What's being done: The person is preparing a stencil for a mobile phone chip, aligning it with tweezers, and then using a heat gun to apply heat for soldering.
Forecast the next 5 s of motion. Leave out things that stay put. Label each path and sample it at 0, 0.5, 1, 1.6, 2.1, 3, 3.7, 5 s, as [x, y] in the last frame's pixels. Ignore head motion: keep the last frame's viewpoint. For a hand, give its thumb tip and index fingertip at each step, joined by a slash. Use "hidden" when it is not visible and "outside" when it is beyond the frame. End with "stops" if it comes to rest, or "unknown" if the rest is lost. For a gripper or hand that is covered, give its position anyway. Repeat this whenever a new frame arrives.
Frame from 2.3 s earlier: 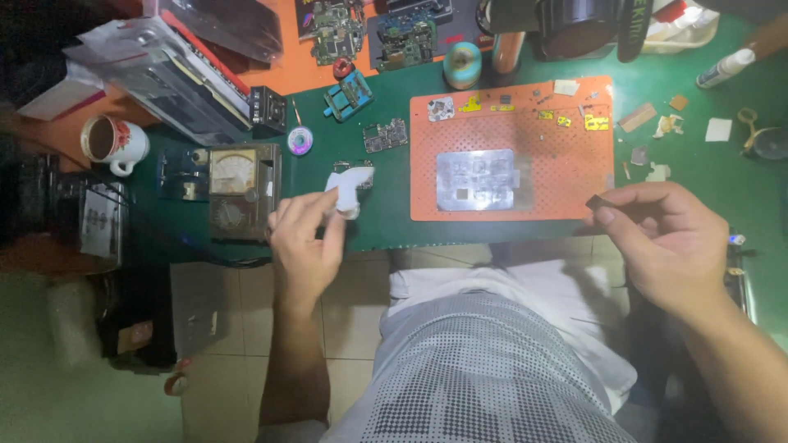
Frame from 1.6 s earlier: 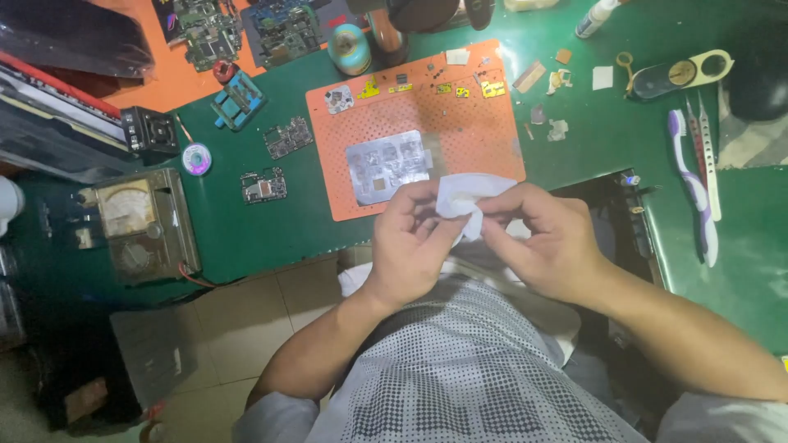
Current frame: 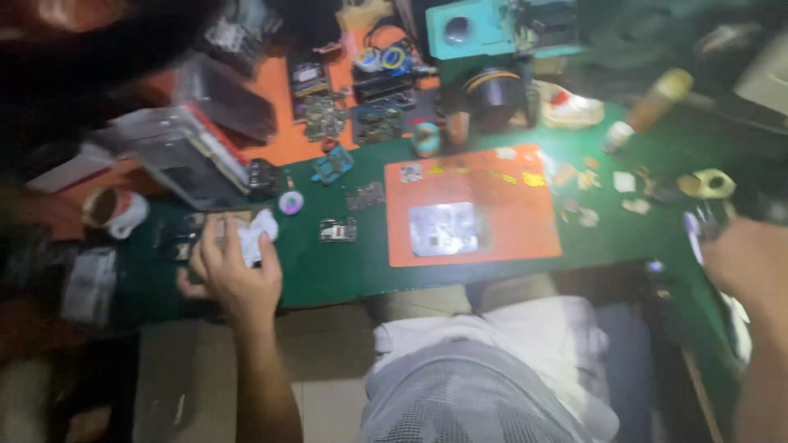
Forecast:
metal tweezers: hidden hidden [645, 235] [610, 246] [521, 216] [526, 214] [524, 221] [519, 220]
teal heat gun with black hose: hidden hidden hidden hidden [326, 132] [374, 143] [385, 161] [393, 166]
left hand: [265, 238]/[233, 218] outside [144, 74]/[106, 35] [216, 211]/[234, 203] [310, 139]/[341, 137] [366, 149]/[391, 150] [370, 173]/[405, 162] [382, 177]/[415, 167]

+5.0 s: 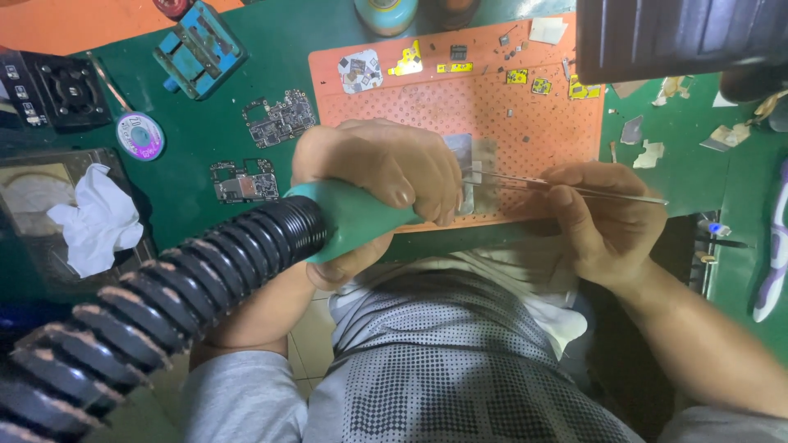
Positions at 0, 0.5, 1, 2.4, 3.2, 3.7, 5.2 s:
left hand: [321, 277]/[403, 197] [316, 281]/[395, 195] [329, 289]/[393, 198] [340, 262]/[391, 186] [351, 244]/[386, 181] [352, 246]/[387, 183] [361, 245]/[398, 184]

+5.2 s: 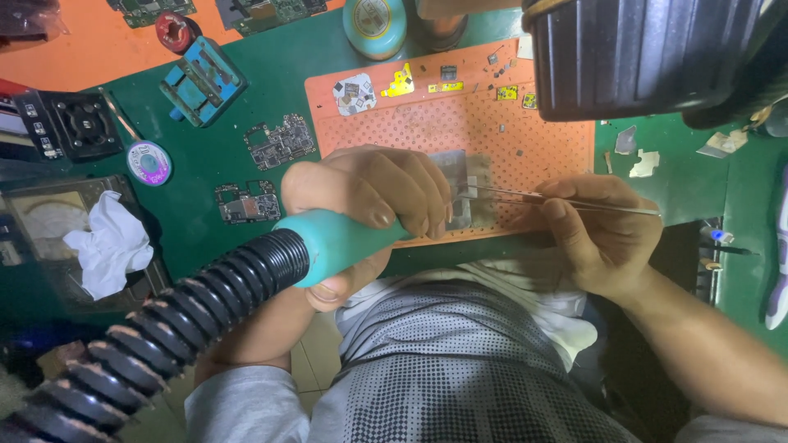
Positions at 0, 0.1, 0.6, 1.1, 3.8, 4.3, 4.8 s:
metal tweezers: [563, 201] [561, 200] [562, 199] [563, 199] [573, 242] [560, 224] [562, 258]
right hand: [555, 203]/[553, 194] [555, 203]/[552, 193] [552, 201]/[553, 192] [555, 202]/[553, 193] [557, 251]/[548, 246] [567, 224]/[558, 224] [586, 278]/[575, 251]

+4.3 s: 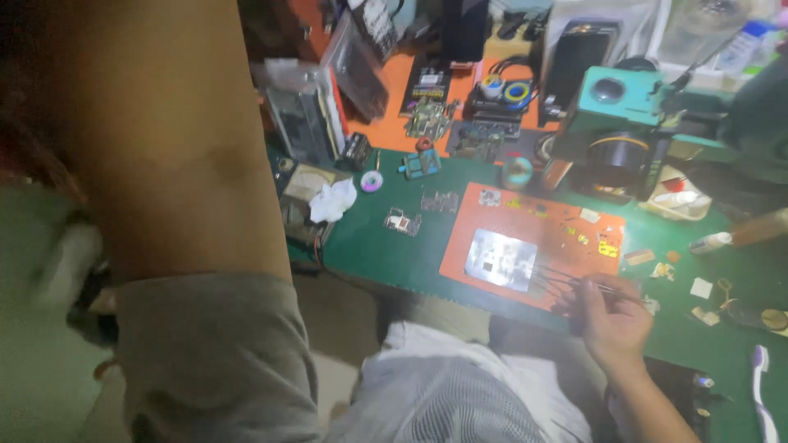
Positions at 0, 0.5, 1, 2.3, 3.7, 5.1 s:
white tissue: [332, 201] [332, 201] [383, 240] [387, 254] [379, 230] [383, 220]
metal tweezers: [585, 283] [589, 284] [509, 280] [418, 288] [703, 345] [729, 314]
right hand: [589, 280]/[583, 285] [593, 293]/[590, 281] [510, 305]/[494, 291] [427, 313]/[415, 281] [718, 371]/[726, 363] [701, 319]/[704, 316]

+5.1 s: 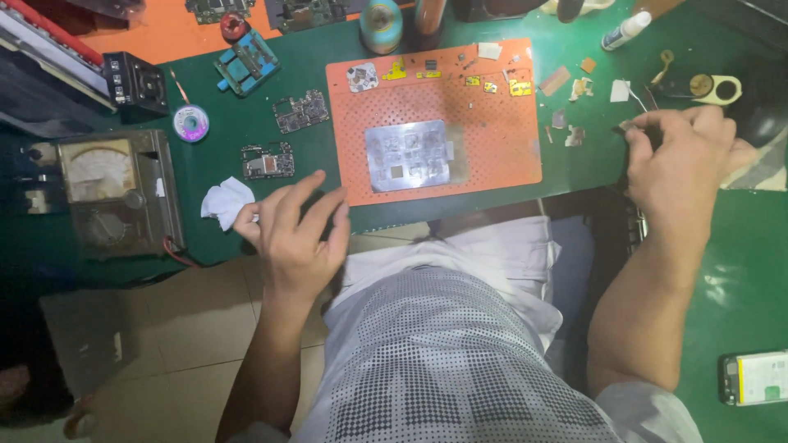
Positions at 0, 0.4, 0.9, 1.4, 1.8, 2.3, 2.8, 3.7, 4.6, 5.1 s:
white tissue: [227, 202] [235, 213] [445, 246] [226, 202] [202, 207] stops
silver metal stencil: [408, 156] [408, 156] [408, 156] [408, 156] [408, 156] [415, 156] [425, 174] [441, 186] stops
small dark scraper blade: hidden hidden hidden [477, 245] [482, 238] [492, 220] [479, 190] hidden hidden hidden
left hand: [334, 203]/[337, 198] [238, 235]/[232, 215] [446, 267]/[444, 246] [221, 226]/[215, 204] [346, 192]/[329, 160] [405, 175]/[400, 128] [417, 221]/[401, 159] [419, 193]/[424, 176] [423, 195]/[428, 171] [423, 195]/[430, 171]
right hand: [630, 133]/[632, 129] [559, 184]/[573, 172] [453, 267]/[457, 250] [483, 253]/[488, 241] [489, 245]/[495, 236] [501, 226]/[505, 215] [487, 194]/[489, 188] [443, 159]/[439, 152] [445, 154]/[439, 151] [440, 149]/[433, 145]

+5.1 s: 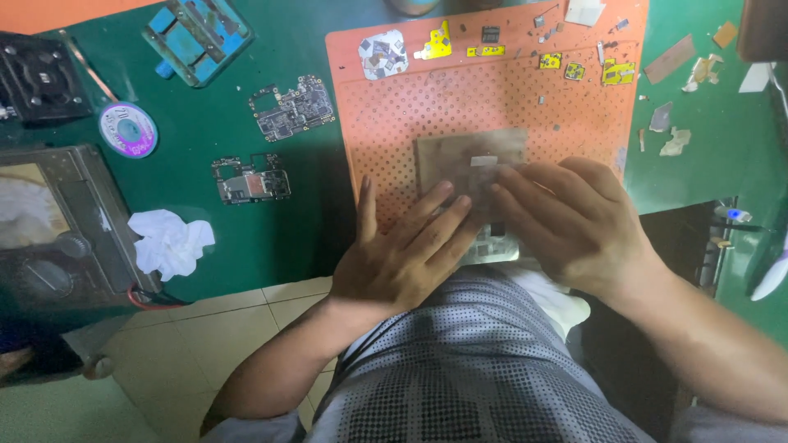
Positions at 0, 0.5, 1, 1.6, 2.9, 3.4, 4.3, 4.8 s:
small dark scraper blade: hidden [489, 189] [483, 184] [480, 173] [486, 176] [483, 173] [483, 184] [737, 140]
left hand: [469, 243]/[482, 217] [463, 252]/[474, 223] [470, 246]/[483, 225] [468, 245]/[478, 223] [468, 246]/[477, 220] [469, 248]/[478, 220] [470, 255]/[474, 229] [431, 265]/[461, 252]
right hand: [508, 204]/[494, 192] [502, 219]/[493, 198] [478, 215]/[482, 191] [483, 206]/[481, 186] [505, 203]/[496, 189] [507, 199]/[493, 186] [470, 220]/[486, 196] [760, 152]/[744, 146]

